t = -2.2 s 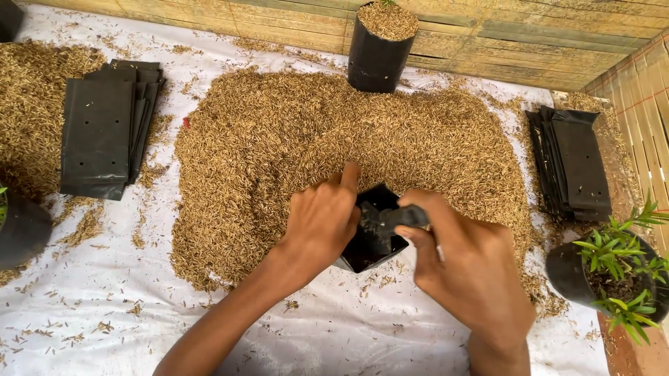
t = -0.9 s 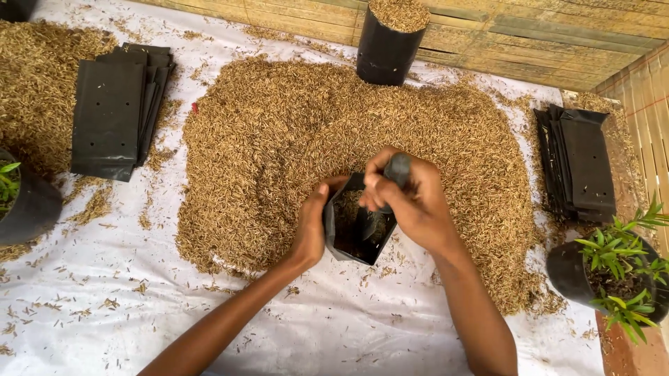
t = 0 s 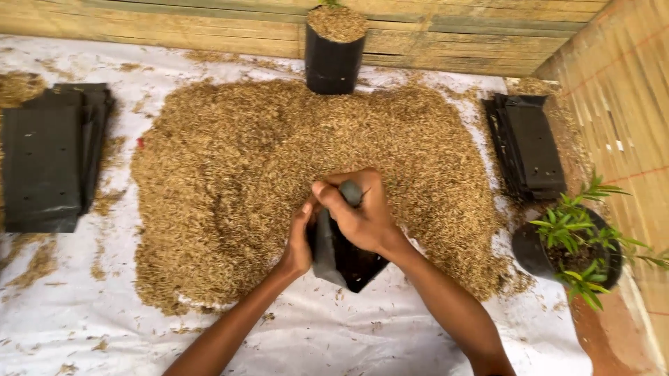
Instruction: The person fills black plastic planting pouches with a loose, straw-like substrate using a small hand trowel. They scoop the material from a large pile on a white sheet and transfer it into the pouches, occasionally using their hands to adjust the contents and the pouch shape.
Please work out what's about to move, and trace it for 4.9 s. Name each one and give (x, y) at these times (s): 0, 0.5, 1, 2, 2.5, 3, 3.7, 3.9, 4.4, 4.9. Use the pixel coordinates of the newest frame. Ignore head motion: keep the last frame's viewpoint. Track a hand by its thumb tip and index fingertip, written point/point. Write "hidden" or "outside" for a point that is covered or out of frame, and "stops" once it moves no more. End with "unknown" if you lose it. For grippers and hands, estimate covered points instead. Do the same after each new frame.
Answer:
small dark hand trowel: (348, 201) (354, 209) (361, 222) (357, 244) (350, 243) (335, 251) (372, 256) (341, 229) (347, 206) (360, 200)
open black plastic planting pouch: (347, 250) (338, 250) (332, 249) (329, 250) (330, 251) (336, 253) (341, 253) (341, 258) (340, 254) (343, 249)
left hand: (308, 201)/(333, 179) (302, 204)/(322, 192) (309, 196)/(338, 183) (305, 203)/(343, 190) (309, 201)/(348, 192) (314, 206)/(342, 187) (311, 208)/(354, 194) (314, 211)/(338, 206) (327, 203)/(342, 194) (320, 201)/(353, 191)
right hand: (314, 180)/(336, 220) (319, 199)/(341, 231) (323, 215)/(343, 243) (326, 232)/(340, 265) (315, 233)/(333, 264) (299, 237)/(319, 269) (345, 259)/(359, 277) (308, 226)/(326, 252) (322, 201)/(343, 228) (337, 187)/(353, 214)

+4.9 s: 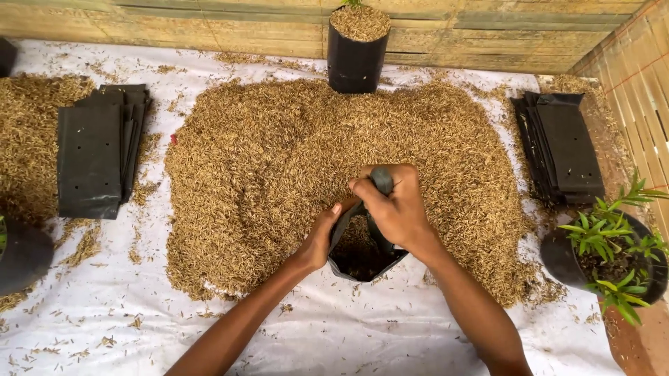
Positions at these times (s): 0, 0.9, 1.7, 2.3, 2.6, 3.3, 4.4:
small dark hand trowel: (379, 195) (381, 197) (380, 212) (380, 228) (382, 227) (369, 225) (376, 222)
left hand: (340, 195)/(374, 187) (337, 204)/(371, 210) (342, 200)/(365, 195) (332, 192)/(365, 185) (337, 192)/(371, 188) (336, 193)/(366, 186) (337, 199)/(371, 192)
right hand: (357, 182)/(372, 209) (356, 186)/(373, 214) (347, 203)/(366, 227) (354, 220)/(371, 242) (355, 218)/(375, 241) (330, 226)/(352, 243) (341, 219)/(365, 243)

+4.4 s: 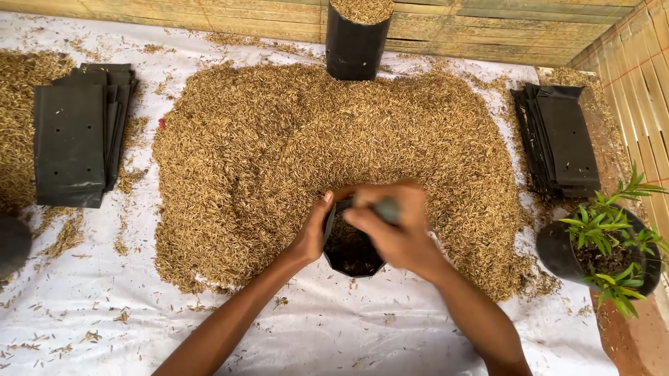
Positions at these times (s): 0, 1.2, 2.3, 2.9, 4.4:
small dark hand trowel: (376, 213) (386, 210) (370, 205) (371, 204) (365, 240)
left hand: (333, 191)/(366, 184) (330, 187)/(374, 178) (331, 189)/(363, 180) (332, 189)/(359, 181) (318, 196)/(359, 186)
right hand: (340, 211)/(364, 234) (370, 193)/(379, 221) (350, 186)/(366, 213) (342, 189)/(365, 214) (334, 248)/(343, 252)

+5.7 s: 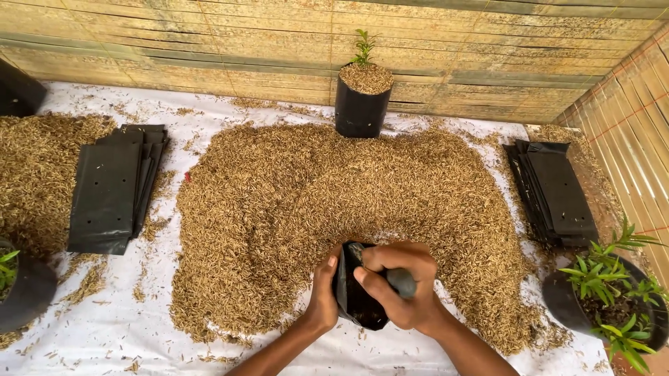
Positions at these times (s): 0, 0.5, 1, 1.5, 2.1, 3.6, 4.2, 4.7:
small dark hand trowel: (385, 276) (386, 263) (393, 271) (381, 273) (384, 262) (384, 273) stops
left hand: (338, 261)/(370, 254) (342, 267)/(371, 247) (347, 280)/(369, 242) (344, 269)/(366, 254) (343, 258)/(372, 236) (338, 252)/(350, 229) (334, 253)/(346, 239) (329, 262)/(346, 221)
right hand: (360, 275)/(380, 289) (359, 261)/(370, 273) (370, 268)/(384, 280) (359, 273)/(372, 280) (363, 267)/(370, 271) (357, 262)/(376, 284) stops

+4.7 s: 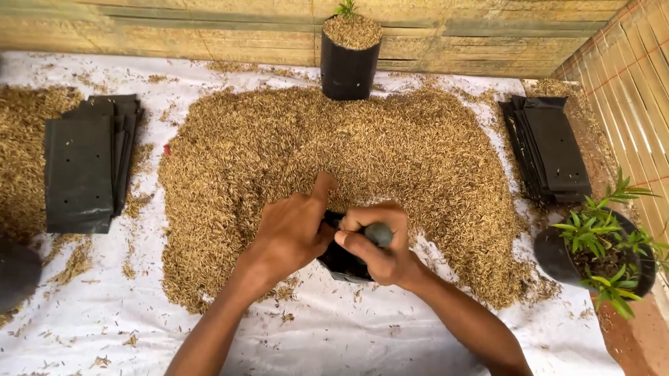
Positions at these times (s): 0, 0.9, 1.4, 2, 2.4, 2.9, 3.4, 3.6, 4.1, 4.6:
small dark hand trowel: (369, 237) (372, 230) (376, 240) (371, 231) (377, 219) (370, 223) (384, 221) (381, 215) (381, 213) (383, 220)
open black plastic planting pouch: (348, 250) (355, 248) (357, 244) (356, 249) (357, 251) (355, 249) (357, 247) (359, 245) stops
left hand: (313, 231)/(329, 188) (322, 248)/(327, 191) (324, 252)/(325, 187) (315, 234)/(325, 178) (321, 237)/(328, 182) (316, 223)/(338, 184) (339, 213)/(349, 183) (342, 207)/(355, 187) (339, 202)/(351, 190) (334, 213)/(342, 173)
right hand: (341, 231)/(360, 252) (347, 226)/(363, 248) (349, 234)/(369, 257) (344, 225)/(358, 247) (347, 212)/(365, 236) (338, 219)/(353, 241) (353, 200)/(372, 233) (355, 196)/(372, 226) (354, 193)/(374, 222) (364, 200)/(376, 230)

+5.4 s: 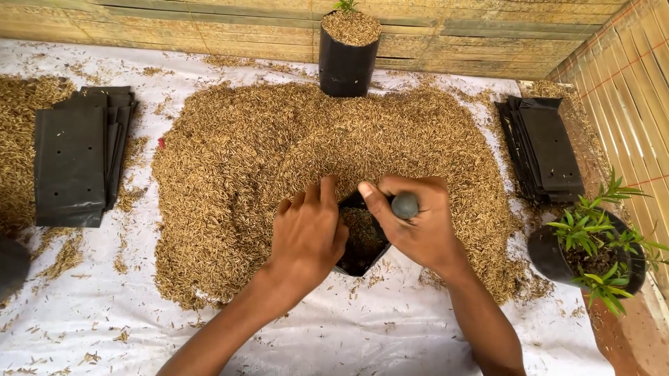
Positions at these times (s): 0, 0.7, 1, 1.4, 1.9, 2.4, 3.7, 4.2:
small dark hand trowel: (398, 209) (382, 201) (372, 201) (379, 211) (368, 221) (367, 225) (370, 220) (366, 210)
open black plastic planting pouch: (359, 235) (353, 236) (347, 238) (350, 238) (344, 242) (344, 243) (347, 242) (349, 240)
left hand: (330, 225)/(329, 185) (326, 187)/(355, 182) (314, 198)/(349, 188) (314, 202)/(350, 189) (299, 199)/(338, 187) (300, 198)/(341, 184) (321, 214)/(353, 201) (328, 211)/(351, 197)
right hand: (375, 188)/(385, 222) (363, 175)/(380, 213) (358, 172)/(366, 210) (373, 187)/(378, 223) (359, 201)/(365, 233) (349, 201)/(358, 233) (360, 194)/(367, 227) (351, 183)/(361, 215)

